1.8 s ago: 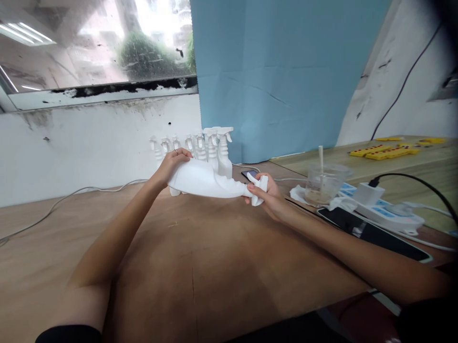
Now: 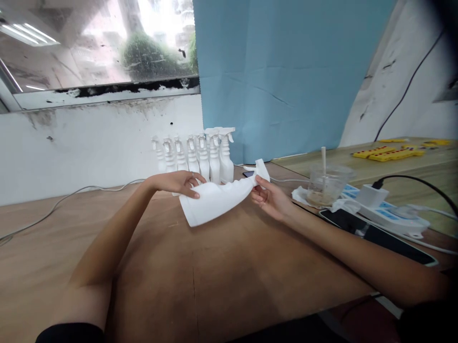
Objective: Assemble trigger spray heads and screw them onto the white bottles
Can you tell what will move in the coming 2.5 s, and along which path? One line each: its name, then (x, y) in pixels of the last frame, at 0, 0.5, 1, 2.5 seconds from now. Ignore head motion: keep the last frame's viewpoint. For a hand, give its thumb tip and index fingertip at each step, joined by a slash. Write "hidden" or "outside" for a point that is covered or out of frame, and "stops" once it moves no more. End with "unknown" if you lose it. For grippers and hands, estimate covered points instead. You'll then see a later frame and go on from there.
white bottle with trigger spray head: (218, 199) (228, 218) (224, 231) (160, 174)
left hand: (198, 196)/(208, 184) (207, 225)/(230, 212) (218, 227)/(234, 218) (166, 169)/(153, 169)
right hand: (255, 179)/(254, 184) (259, 189)/(253, 185) (251, 194)/(245, 192) (234, 220)/(224, 210)

